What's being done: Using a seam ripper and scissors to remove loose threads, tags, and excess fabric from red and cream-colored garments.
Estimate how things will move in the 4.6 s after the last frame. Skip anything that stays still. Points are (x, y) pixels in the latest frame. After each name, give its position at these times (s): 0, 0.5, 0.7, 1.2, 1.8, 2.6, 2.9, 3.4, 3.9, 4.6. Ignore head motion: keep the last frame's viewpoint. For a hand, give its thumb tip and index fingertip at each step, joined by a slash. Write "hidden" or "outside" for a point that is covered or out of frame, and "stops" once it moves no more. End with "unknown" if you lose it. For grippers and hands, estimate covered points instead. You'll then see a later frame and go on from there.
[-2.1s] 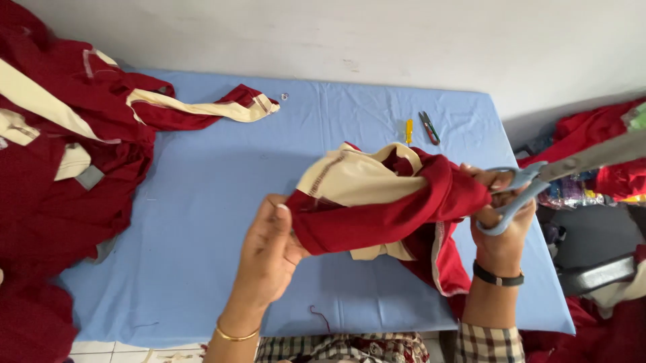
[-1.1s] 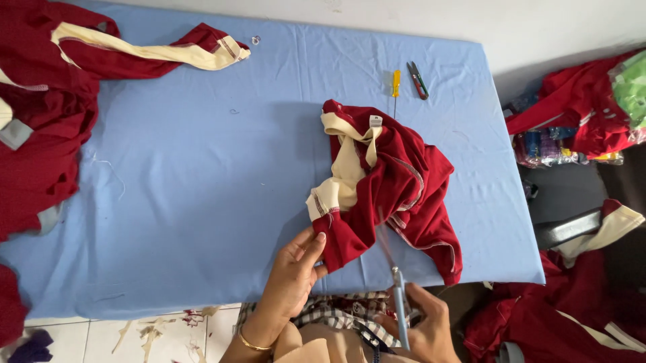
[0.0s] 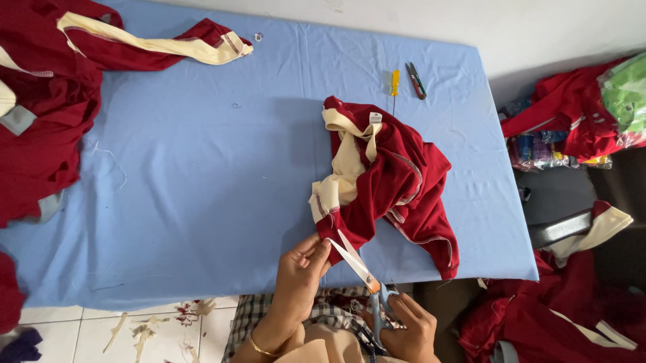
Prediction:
left hand: (330, 243)/(337, 230) (335, 246)/(342, 234) (335, 247)/(340, 234) (338, 250)/(342, 233) (340, 253)/(341, 234) (339, 251)/(341, 231) (339, 255)/(345, 241) (342, 250)/(349, 238) (339, 251)/(348, 244) (334, 244)/(343, 231)
right hand: (363, 311)/(386, 308) (358, 316)/(384, 318) (358, 316)/(386, 321) (359, 316)/(387, 326) (351, 318)/(386, 326) (347, 319)/(380, 325) (349, 319)/(382, 327) (349, 320)/(386, 329) (346, 329)/(382, 328) (355, 317)/(379, 328)

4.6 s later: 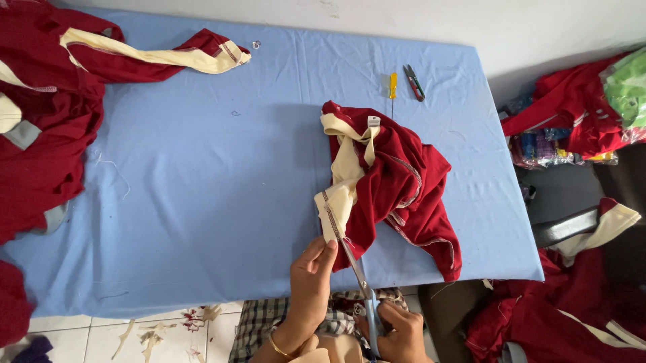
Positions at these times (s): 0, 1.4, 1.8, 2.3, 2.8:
left hand: (334, 245)/(342, 232) (344, 251)/(350, 255) (340, 244)/(350, 245) (348, 253)/(357, 245) (347, 250)/(354, 250)

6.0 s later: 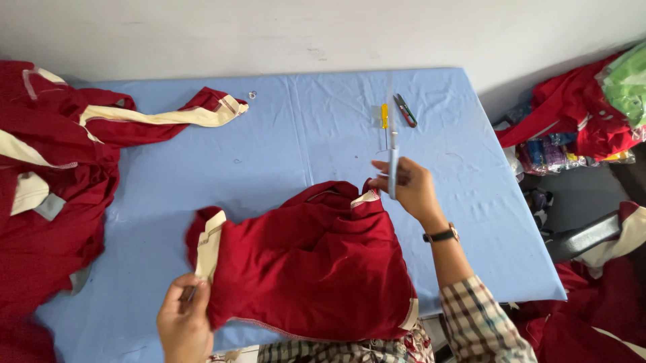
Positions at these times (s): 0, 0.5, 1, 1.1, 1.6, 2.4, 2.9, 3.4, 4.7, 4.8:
red and cream garment: (308, 264) (339, 280) (457, 116) (425, 167) (338, 209) (335, 206) (332, 203) (335, 208) (328, 213) (328, 214)
large blue-handled scissors: (393, 141) (470, 148) (643, 188) outside (422, 187) (428, 221) (430, 192) (435, 190) (363, 317) (364, 316)
left hand: (200, 281)/(196, 278) (209, 330)/(201, 328) outside (261, 39)/(233, 9) (308, 277)/(288, 293) (265, 264)/(252, 263) (241, 228)/(232, 233) (284, 253)/(291, 258) (294, 286)/(298, 276) (294, 288)/(298, 279)
right hand: (374, 185)/(383, 179) (447, 200)/(456, 186) unknown

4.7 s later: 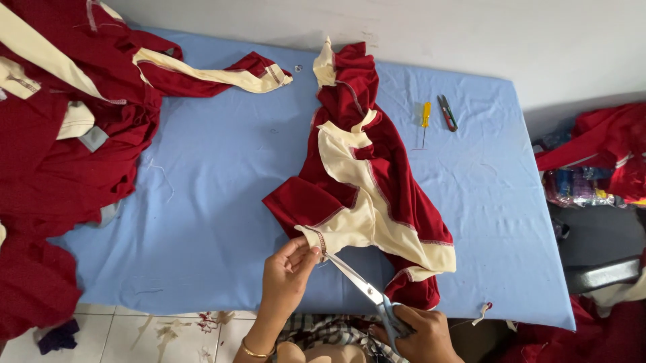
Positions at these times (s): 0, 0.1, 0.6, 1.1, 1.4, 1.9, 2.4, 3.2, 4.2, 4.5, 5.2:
red and cream garment: (363, 187) (363, 188) (360, 186) (358, 180) (356, 180) (354, 176) (353, 175) (356, 172) stops
large blue-handled scissors: (374, 295) (375, 295) (374, 294) (371, 295) (369, 294) (361, 289) (359, 289) (359, 284) (360, 283) (358, 286) (360, 281)
right hand: (372, 329)/(396, 325) (372, 328)/(395, 323) (376, 326)/(394, 319) (371, 322)/(391, 322) (367, 322)/(387, 321) (353, 319)/(375, 319) (358, 316)/(377, 319) (352, 317)/(374, 314) (354, 312)/(376, 314) (350, 320)/(373, 315) (350, 318)/(375, 311)

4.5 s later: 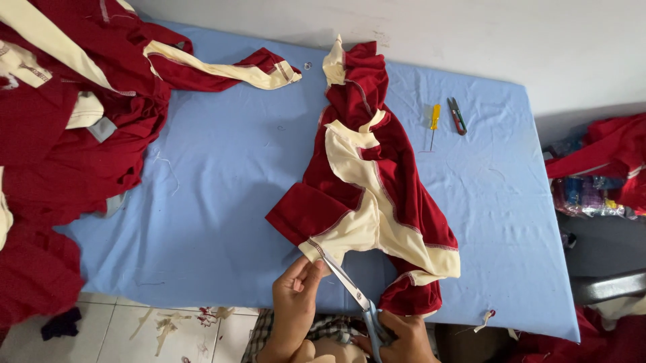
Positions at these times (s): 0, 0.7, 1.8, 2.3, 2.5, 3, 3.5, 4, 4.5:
large blue-handled scissors: (363, 302) (366, 297) (364, 295) (364, 292) (368, 292) (364, 288) (363, 289) (365, 293) (363, 287)
left hand: (321, 263)/(330, 254) (324, 264)/(332, 265) (327, 267)/(335, 256) (327, 266)/(331, 274) (325, 263)/(330, 246) (325, 264)/(331, 252) (326, 263)/(335, 261) (324, 262)/(332, 248) (325, 265)/(335, 253)
right hand: (353, 337)/(378, 333) (354, 335)/(380, 329) (351, 332)/(380, 327) (356, 323)/(384, 326) (361, 318)/(386, 324) (352, 328)/(388, 323) (350, 329)/(389, 324) (350, 329)/(386, 326) (347, 322)/(387, 321)

